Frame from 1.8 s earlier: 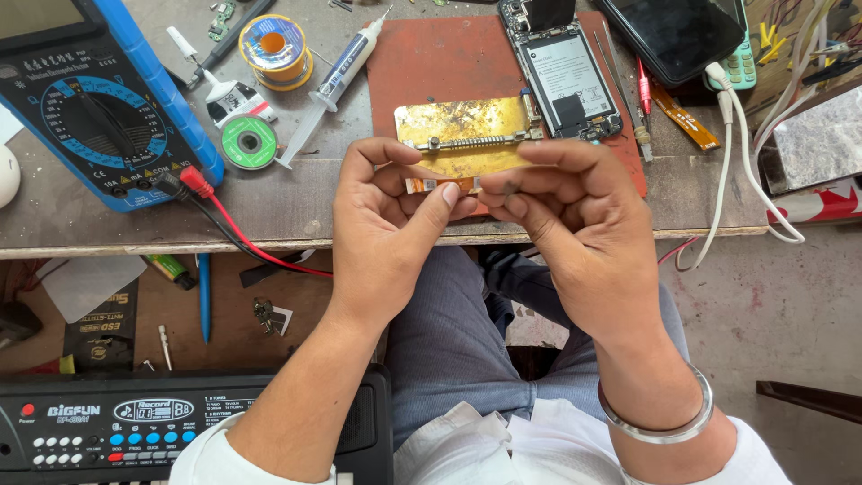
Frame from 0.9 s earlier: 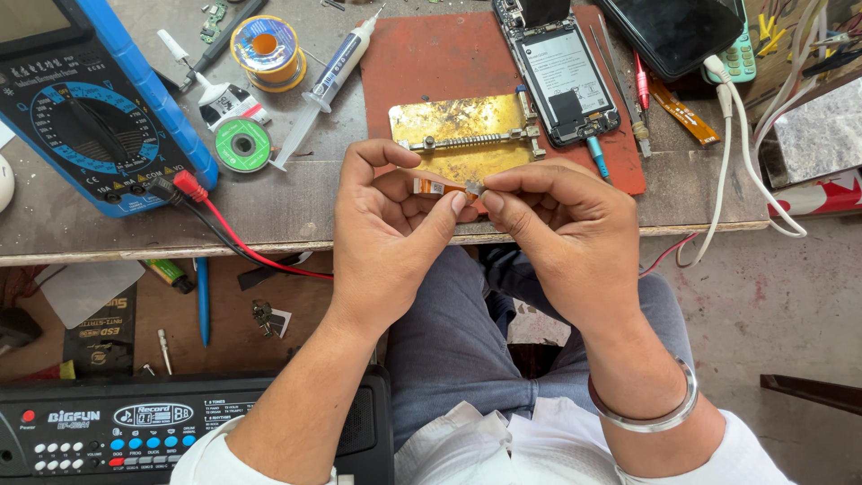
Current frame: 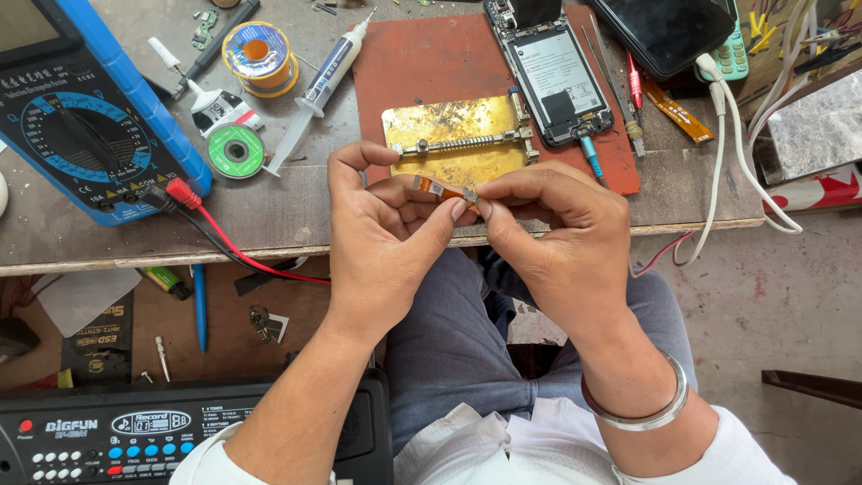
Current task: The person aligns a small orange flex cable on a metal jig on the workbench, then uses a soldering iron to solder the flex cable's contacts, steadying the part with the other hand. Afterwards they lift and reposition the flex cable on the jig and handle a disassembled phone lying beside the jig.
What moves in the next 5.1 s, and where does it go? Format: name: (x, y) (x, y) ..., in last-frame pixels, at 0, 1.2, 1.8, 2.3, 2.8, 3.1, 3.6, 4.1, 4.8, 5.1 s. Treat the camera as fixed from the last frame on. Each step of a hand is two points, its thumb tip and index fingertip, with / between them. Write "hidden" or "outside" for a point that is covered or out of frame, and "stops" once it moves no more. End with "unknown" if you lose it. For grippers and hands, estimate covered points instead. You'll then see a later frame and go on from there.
orange flex cable with white labels: (443, 190) (439, 186) (448, 179) (440, 178) (444, 177) (441, 174) (432, 173) (473, 182) stops
small metal blade piece: (470, 194) (463, 189) (495, 163) (461, 177) (473, 164) (510, 144) (565, 154) (548, 168) (521, 173) (572, 199)
left hand: (453, 205)/(397, 158) (448, 199)/(391, 175) (442, 189)/(389, 155) (439, 188)/(386, 155) (438, 187)/(384, 156) (434, 183)/(383, 154) (424, 191)/(410, 177) (456, 208)/(451, 192) (438, 212)/(448, 197) (434, 205)/(449, 190)
right hand: (490, 203)/(488, 187) (477, 202)/(475, 183) (514, 175)/(509, 162) (477, 190)/(481, 174) (488, 178)/(491, 162) (517, 163)/(527, 135) (574, 163)/(572, 150) (556, 183)/(562, 159) (529, 186)/(537, 160) (582, 179)/(582, 152)

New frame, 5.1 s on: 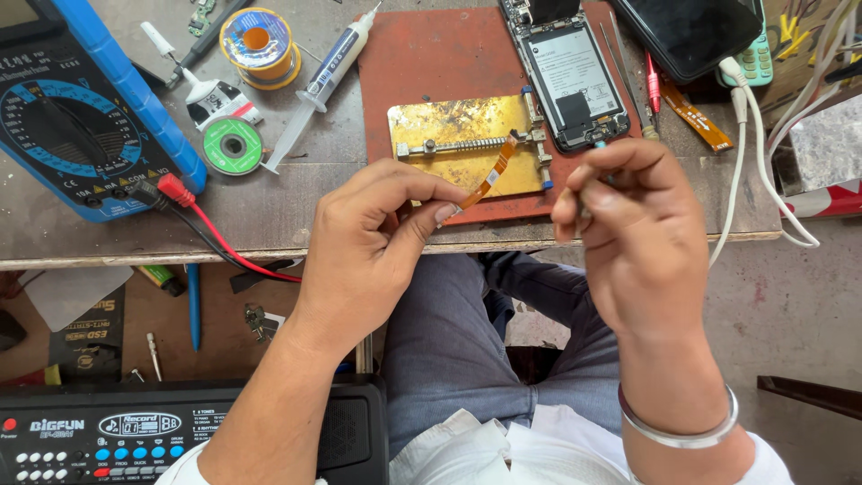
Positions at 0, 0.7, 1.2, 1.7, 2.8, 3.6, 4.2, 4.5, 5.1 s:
orange flex cable with white labels: (482, 190) (515, 199) (514, 191) (479, 187) (463, 176) stops
left hand: (441, 210)/(457, 195) (459, 210)/(454, 185) (468, 216)/(472, 203) (449, 212)/(460, 196) (444, 219)/(449, 180) (446, 214)/(449, 181) stops
right hand: (598, 187)/(600, 160) (537, 195)/(533, 200) (536, 192)/(532, 189) (501, 182)/(513, 167) (506, 188)/(499, 167) (495, 191)/(491, 175) stops

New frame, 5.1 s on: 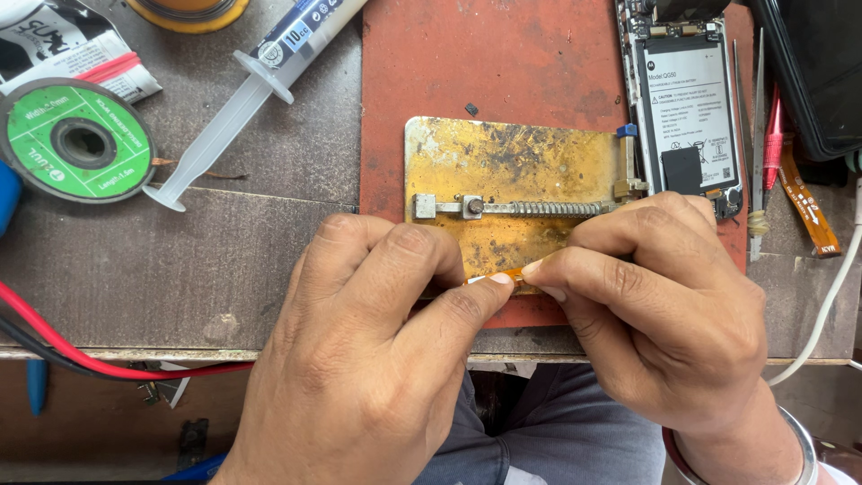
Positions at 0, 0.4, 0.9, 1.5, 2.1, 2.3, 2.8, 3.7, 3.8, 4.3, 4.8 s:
orange flex cable with white labels: (513, 275) (514, 274) (528, 279) (538, 299) (524, 252) (539, 251) stops
small metal blade piece: hidden hidden (586, 264) (640, 286) (605, 272) (591, 265) (547, 247) (537, 258) stops
left hand: (473, 319)/(493, 277) (475, 315)/(497, 278) (474, 335)/(501, 295) (555, 434)/(573, 418) (534, 357)/(558, 301) (553, 386)/(562, 334) (548, 386)/(558, 335) (544, 367)/(554, 326) (547, 371)/(553, 329) (541, 370)/(551, 328) (530, 367)/(543, 327)
right hand: (549, 274)/(542, 261) (548, 274)/(545, 257) (587, 263)/(621, 255) (634, 284)/(675, 289) (607, 277)/(645, 273) (599, 274)/(632, 252) (565, 255)/(576, 231) (563, 264)/(564, 242) (564, 264)/(565, 242) (562, 260)/(562, 242) (564, 259)/(558, 240)

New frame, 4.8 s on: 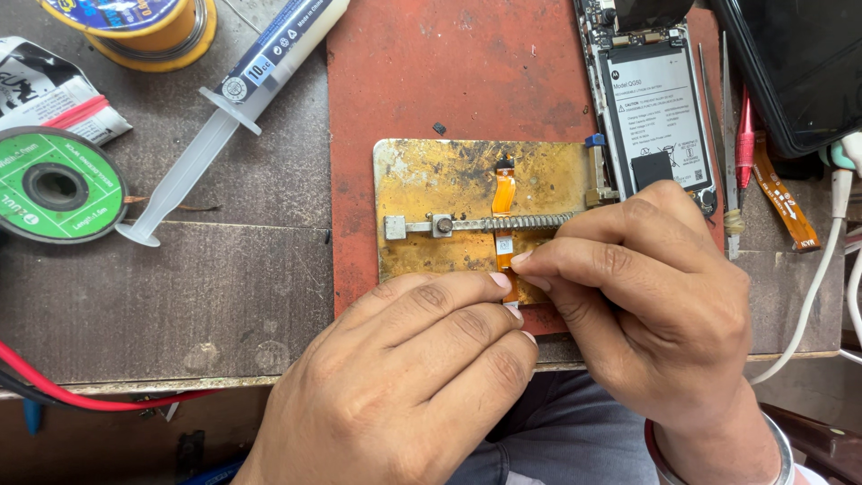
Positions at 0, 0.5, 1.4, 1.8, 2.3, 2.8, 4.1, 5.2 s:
orange flex cable with white labels: (505, 263) (505, 263) (507, 273) (509, 267) (509, 264) (508, 270) (507, 266) (516, 292)
small metal blade piece: (512, 269) (511, 269) (508, 268) (508, 268) (508, 273) (513, 277) (510, 275) (580, 220)
left hand: (505, 382)/(516, 341) (507, 341)/(502, 305) (520, 353)/(504, 266) (511, 321)/(505, 266) (511, 322)/(503, 263) (508, 322)/(499, 263) (504, 320)/(499, 263) (496, 317)/(479, 278)
right hand: (541, 269)/(532, 252) (535, 267)/(530, 250) (538, 276)/(536, 256) (534, 282)/(536, 258) (535, 284)/(531, 256) (541, 284)/(539, 256) (534, 280)/(530, 256) (607, 232)/(617, 213)

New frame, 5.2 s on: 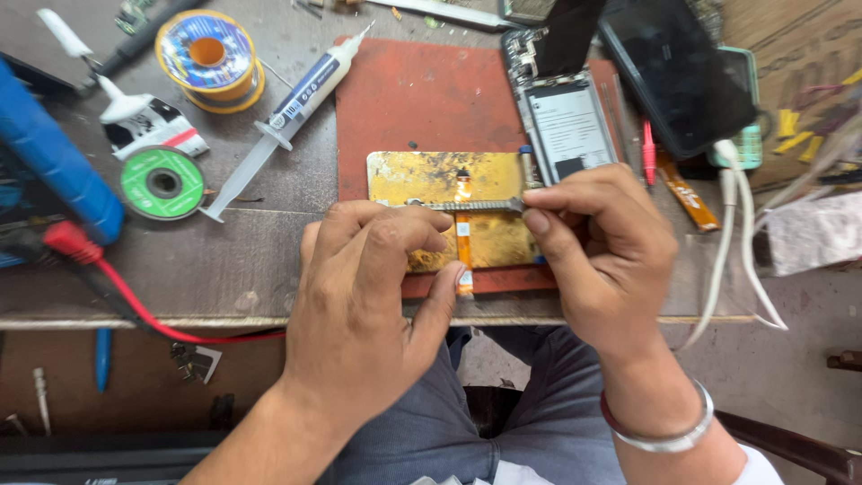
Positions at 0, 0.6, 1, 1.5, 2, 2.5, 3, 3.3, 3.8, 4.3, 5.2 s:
orange flex cable with white labels: (465, 247) (452, 245) (436, 241) (446, 271) (438, 260) (451, 257) (455, 254) (465, 253) (463, 261) (459, 269) (460, 257)
small metal blade piece: (515, 203) (516, 197) (516, 194) (524, 190) (522, 191) (524, 190) (531, 186) (529, 187) (505, 181) (437, 125) (465, 118)
left hand: (455, 270)/(436, 233) (449, 289)/(452, 272) (423, 279)/(414, 257) (408, 278)/(408, 273) (404, 270)/(399, 262) (407, 283)/(407, 285) (420, 274)/(421, 269) (437, 273)/(431, 261) (429, 275)/(427, 263) (430, 303)/(431, 299) (433, 300)/(441, 262)
right hand: (535, 211)/(538, 196) (529, 211)/(530, 193) (527, 207)/(531, 193) (535, 204)/(538, 190) (535, 205)/(536, 190) (536, 203)/(541, 191) (540, 201)/(543, 187) (538, 201)/(542, 186) (520, 199)/(528, 182) (453, 118)/(460, 100) (486, 141)/(480, 105)

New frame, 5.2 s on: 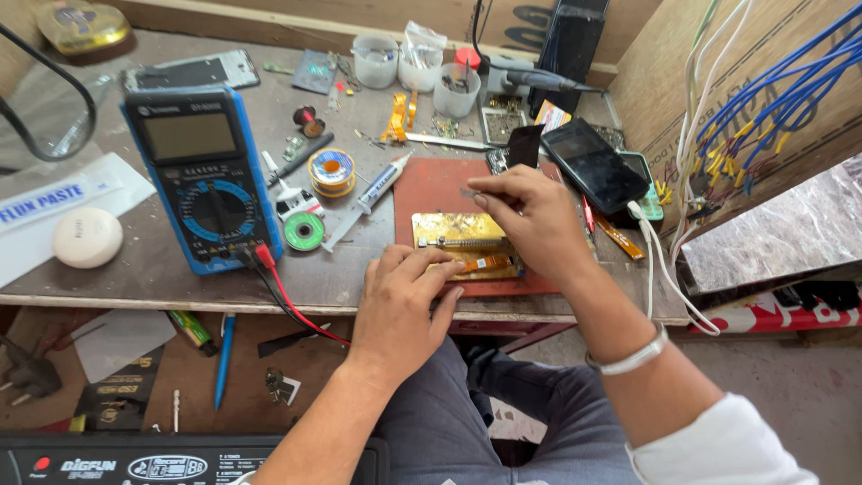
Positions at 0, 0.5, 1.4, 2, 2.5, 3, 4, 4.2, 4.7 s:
small metal blade piece: (467, 191) (493, 266) (479, 279) stops
right hand: (480, 202)/(475, 185) (502, 271)/(506, 261) (491, 285)/(490, 264) stops

